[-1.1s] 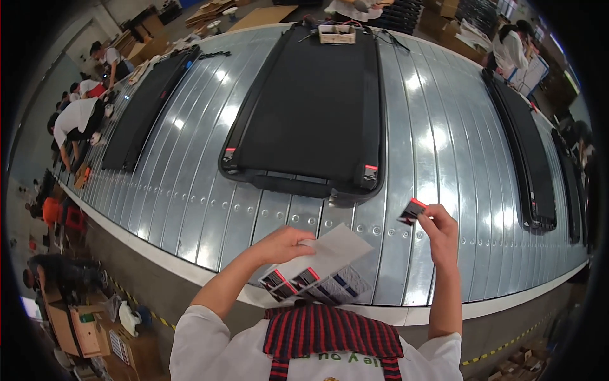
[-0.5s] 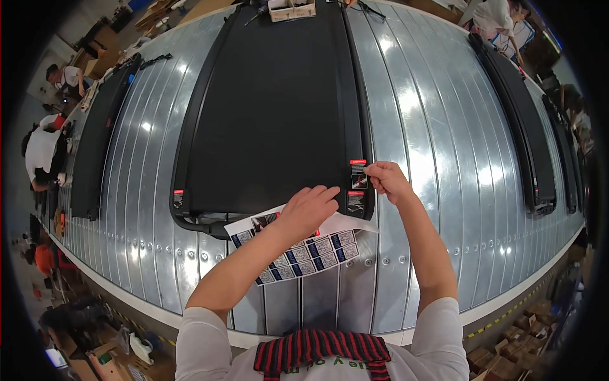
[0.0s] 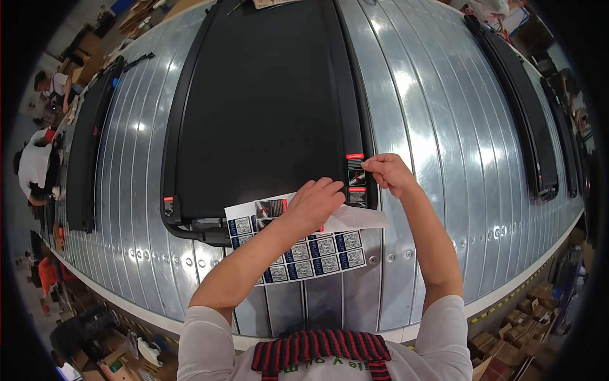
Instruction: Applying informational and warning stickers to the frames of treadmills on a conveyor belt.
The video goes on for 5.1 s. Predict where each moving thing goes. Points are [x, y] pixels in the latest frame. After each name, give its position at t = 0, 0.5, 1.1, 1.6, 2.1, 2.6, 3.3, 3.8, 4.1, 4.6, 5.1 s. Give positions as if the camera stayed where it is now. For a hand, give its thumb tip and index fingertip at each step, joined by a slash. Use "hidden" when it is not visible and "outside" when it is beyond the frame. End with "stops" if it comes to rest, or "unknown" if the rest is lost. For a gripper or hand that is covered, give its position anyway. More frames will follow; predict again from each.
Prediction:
white backing strip with warning stickers: [322, 217] [322, 218] [325, 217] [325, 215] [240, 245] [171, 311] [131, 320] [132, 321] [137, 327] [136, 299] [134, 305]
sheet of blue QR code stickers: [300, 250] [299, 251] [299, 248] [298, 248] [309, 268] [238, 335] hidden hidden hidden [152, 322] [132, 304]
left hand: [329, 206]/[335, 201] [330, 207]/[335, 202] [331, 206]/[339, 203] [336, 202]/[341, 202] [215, 245]/[222, 225] [151, 309]/[155, 293] [120, 312]/[126, 310] [121, 311]/[123, 309] [124, 318]/[126, 314] [127, 293]/[125, 286] [133, 308]/[125, 287]
right hand: [363, 164]/[366, 166] [362, 164]/[366, 167] [363, 164]/[366, 168] [356, 160]/[383, 132] [338, 265]/[325, 238] [243, 323]/[238, 309] [130, 321]/[124, 313] [131, 322]/[126, 315] [139, 324]/[134, 318] [123, 324]/[122, 324] [117, 315]/[114, 310]

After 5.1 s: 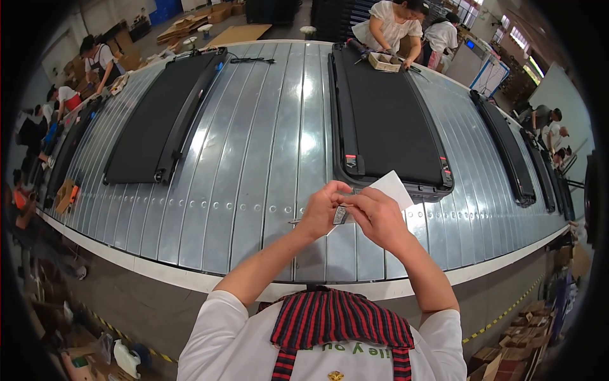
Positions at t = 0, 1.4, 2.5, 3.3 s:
white backing strip with warning stickers: [381, 195] [329, 181] [331, 178] [335, 176]
sheet of blue QR code stickers: [338, 217] [311, 193] stops
left hand: [355, 212]/[348, 192] [332, 181]/[336, 177] [332, 176]/[337, 171] [337, 173]/[341, 168]
right hand: [352, 209]/[350, 202] [354, 156]/[355, 157] stops

